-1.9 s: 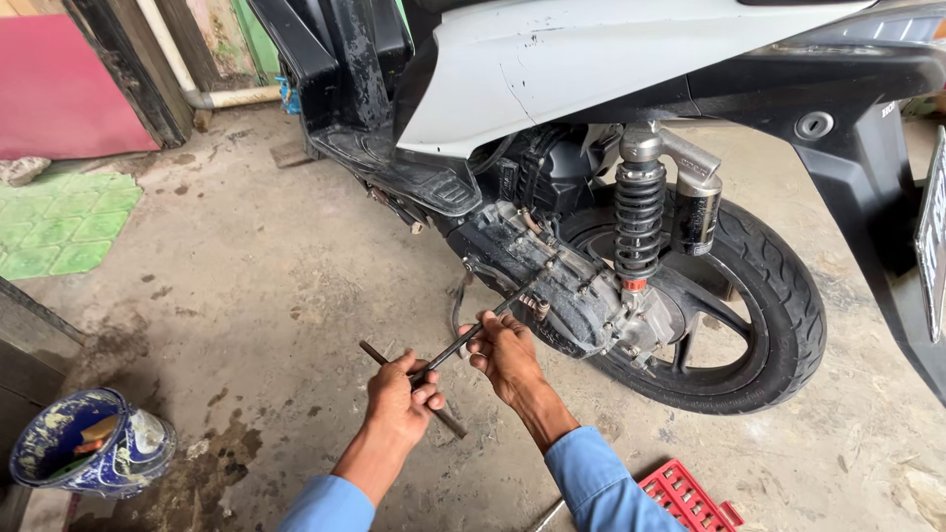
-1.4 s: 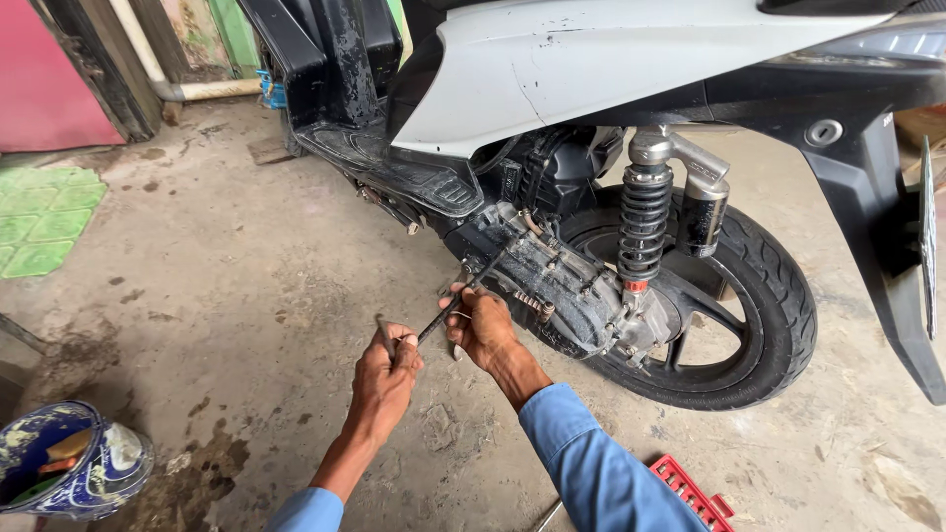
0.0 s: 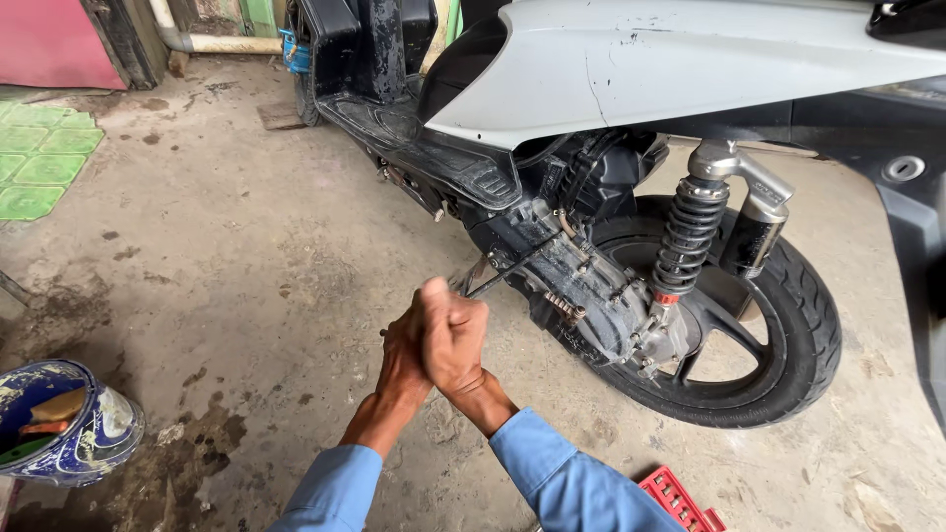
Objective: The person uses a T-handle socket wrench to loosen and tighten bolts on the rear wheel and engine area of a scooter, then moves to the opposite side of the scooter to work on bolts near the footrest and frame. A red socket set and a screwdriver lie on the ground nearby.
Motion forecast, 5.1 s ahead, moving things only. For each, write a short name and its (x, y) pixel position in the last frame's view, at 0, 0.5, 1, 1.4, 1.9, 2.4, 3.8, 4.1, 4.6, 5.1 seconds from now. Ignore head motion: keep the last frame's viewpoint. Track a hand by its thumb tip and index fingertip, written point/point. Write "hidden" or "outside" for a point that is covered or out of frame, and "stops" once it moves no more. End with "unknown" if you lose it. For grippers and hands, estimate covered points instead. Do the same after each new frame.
black T-handle socket wrench: (491, 281) (489, 287) (488, 288) (494, 285) (487, 297) (496, 294) (497, 291) (495, 291) (481, 300) (442, 282)
left hand: (455, 324)/(437, 311) (442, 356)/(424, 336) (435, 345)/(428, 343) (436, 338)/(424, 347) (453, 347)/(454, 354) (427, 320)/(469, 355) (438, 375)/(429, 337) (433, 333)/(437, 352) (416, 323)/(420, 354) (397, 311)/(397, 320)
right hand: (434, 284)/(430, 332) (451, 274)/(435, 332) (450, 270)/(439, 325) (439, 259)/(431, 310) (367, 231)/(388, 279) (418, 280)/(425, 283) (487, 273)/(489, 289) (492, 275)/(492, 293) (495, 280)/(486, 293) (461, 268)/(447, 273)

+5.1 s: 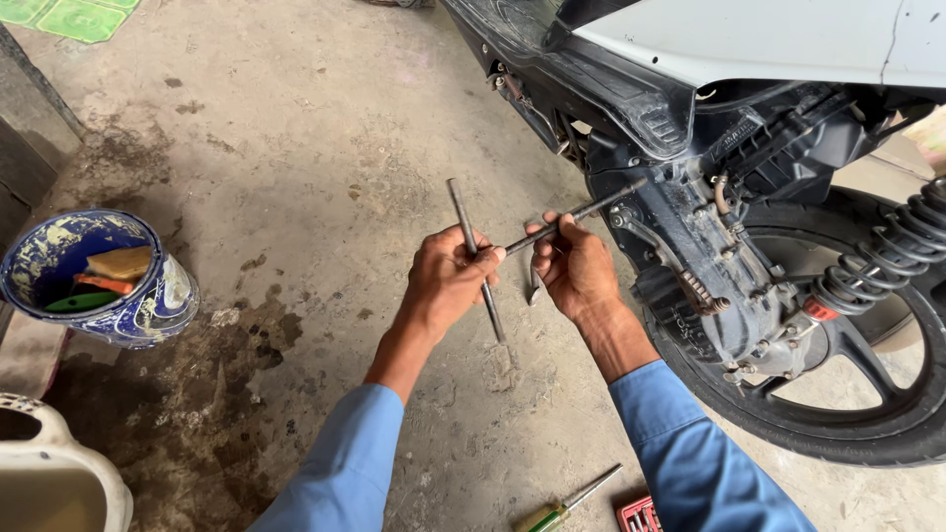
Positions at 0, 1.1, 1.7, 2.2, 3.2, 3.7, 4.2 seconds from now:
black T-handle socket wrench: (550, 228) (552, 204) (546, 198) (541, 201) (554, 193) (525, 205) (528, 200)
left hand: (500, 248)/(495, 258) (497, 229)/(494, 209) (493, 240)/(476, 214) (489, 235)/(474, 229) (488, 229)/(482, 217) (483, 238)/(470, 248) (437, 190)/(465, 249)
right hand: (567, 216)/(549, 217) (565, 199)/(549, 193) (558, 194)/(543, 187) (546, 218)/(524, 206) (530, 142)/(495, 216) (423, 118)/(436, 183) (567, 201)/(548, 212)

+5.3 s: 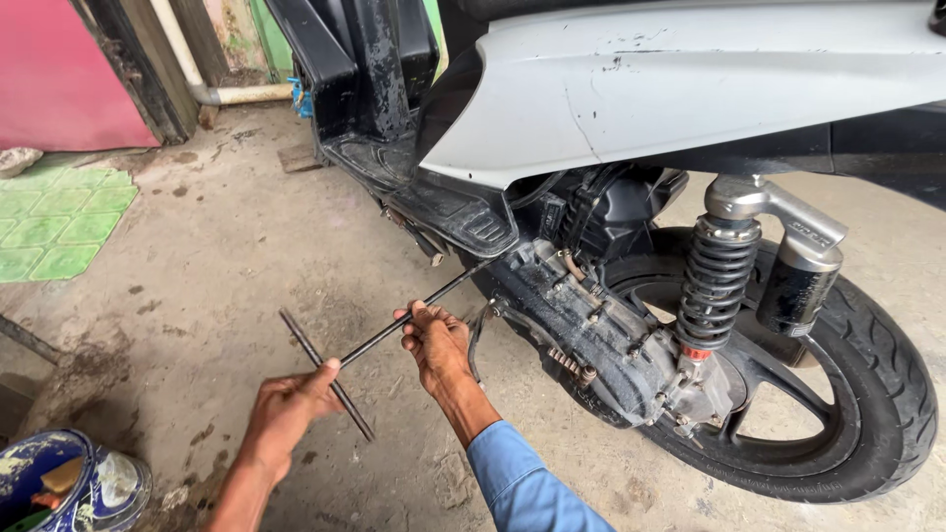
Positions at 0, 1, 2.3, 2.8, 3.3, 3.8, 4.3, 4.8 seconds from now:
black T-handle socket wrench: (402, 321) (399, 323) (417, 329) (417, 321) (402, 323) (397, 324) (411, 309) (419, 304)
left hand: (333, 372)/(334, 401) (335, 349)/(343, 376) (372, 376)/(366, 389) (370, 362)/(369, 361) (367, 361)/(366, 357) (368, 352)/(360, 335) (390, 336)/(390, 311) (417, 317)/(414, 316)
right hand: (417, 303)/(413, 312) (429, 290)/(421, 305) (450, 304)/(433, 307) (452, 293)/(439, 293) (366, 351)/(347, 355) (388, 335)/(362, 343) (401, 332)/(383, 340) (388, 339)/(378, 355)

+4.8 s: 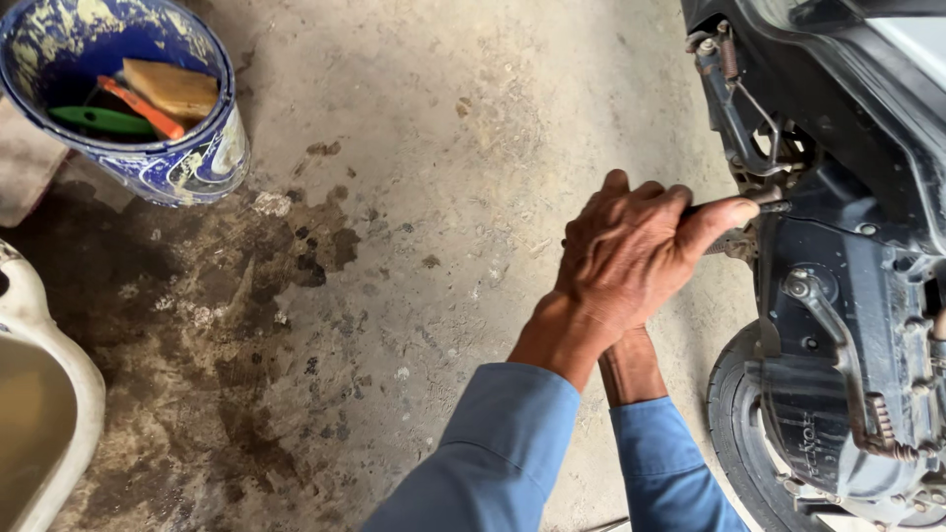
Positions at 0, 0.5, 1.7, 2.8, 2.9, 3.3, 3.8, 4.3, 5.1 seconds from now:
black T-handle socket wrench: (717, 208) (632, 237) (667, 236) (688, 230) (690, 233) (694, 254) (678, 256) (681, 231) (627, 199)
left hand: (723, 228)/(700, 219) (613, 199)/(612, 241) (665, 202)/(647, 221) (667, 238)/(645, 248) (671, 242)/(648, 256) (685, 290)/(662, 281) (647, 291)/(625, 289) (656, 249)/(633, 238) (554, 190)/(558, 226)
right hand: (615, 208)/(579, 212) (620, 232)/(593, 260) (701, 221)/(671, 227) (727, 212)/(705, 212) (730, 214)/(707, 214) (738, 227)/(714, 228) (717, 237)/(693, 239) (728, 218)/(704, 215) (648, 192)/(633, 191)

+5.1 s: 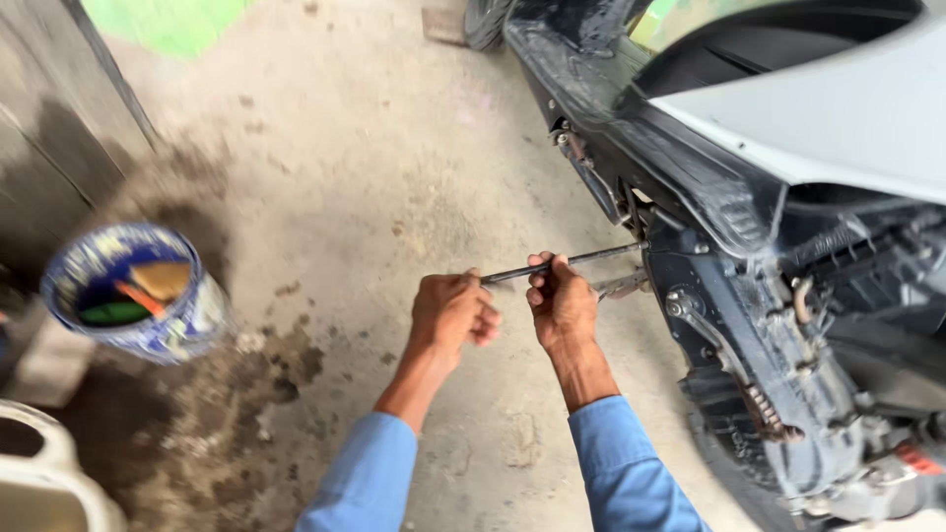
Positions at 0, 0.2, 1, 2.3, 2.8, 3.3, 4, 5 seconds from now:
black T-handle socket wrench: (538, 267) (527, 273) (520, 264) (558, 286) (582, 265) (585, 262) (579, 261) (556, 251)
left hand: (472, 276)/(484, 304) (387, 267)/(381, 263) (508, 290)/(507, 261) (564, 290)/(550, 280) (590, 259)/(579, 268) (596, 257)/(581, 263) (565, 244)/(567, 216) (499, 196)/(530, 242)
right hand: (560, 257)/(545, 259) (529, 256)/(527, 273) (511, 246)/(502, 262) (592, 270)/(580, 277) (623, 253)/(607, 255) (623, 249)/(611, 247) (624, 249)/(606, 246) (518, 269)/(512, 281)

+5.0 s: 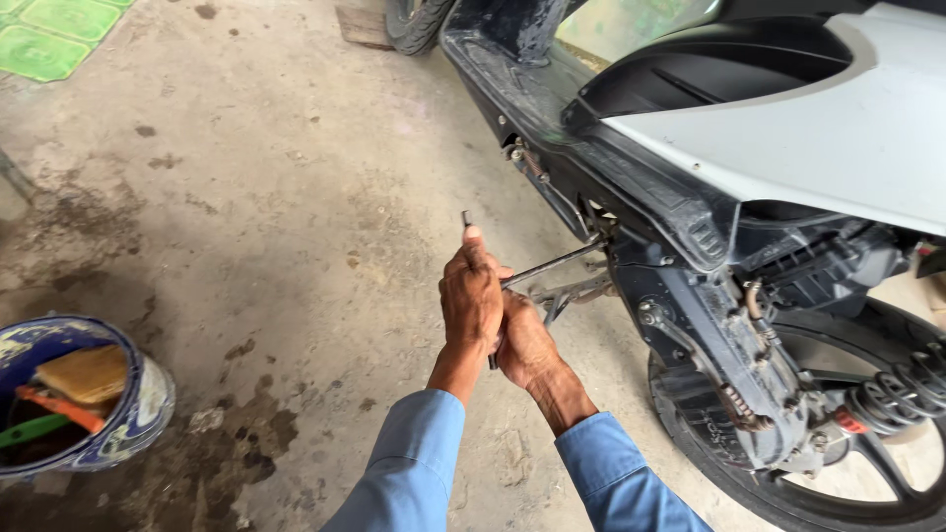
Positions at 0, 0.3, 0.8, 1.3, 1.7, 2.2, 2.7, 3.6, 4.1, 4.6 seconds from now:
black T-handle socket wrench: (528, 272) (530, 275) (531, 276) (531, 275) (526, 278) (528, 273) (524, 270) (511, 277) (523, 281) (512, 285)
left hand: (469, 227)/(500, 265) (459, 230)/(494, 268) (457, 226)/(501, 279) (454, 232)/(490, 278) (437, 246)/(473, 284) (476, 308)/(453, 240) (471, 304)/(463, 284) (477, 316)/(454, 303) (460, 269)/(475, 310) (475, 329)/(446, 283)
right hand: (489, 291)/(486, 305) (481, 299)/(482, 317) (485, 298)/(478, 313) (478, 298)/(483, 317) (474, 289)/(477, 308) (511, 273)/(494, 284) (501, 268)/(491, 283) (491, 274)/(485, 294) (533, 274)/(517, 274) (528, 268)/(515, 273)

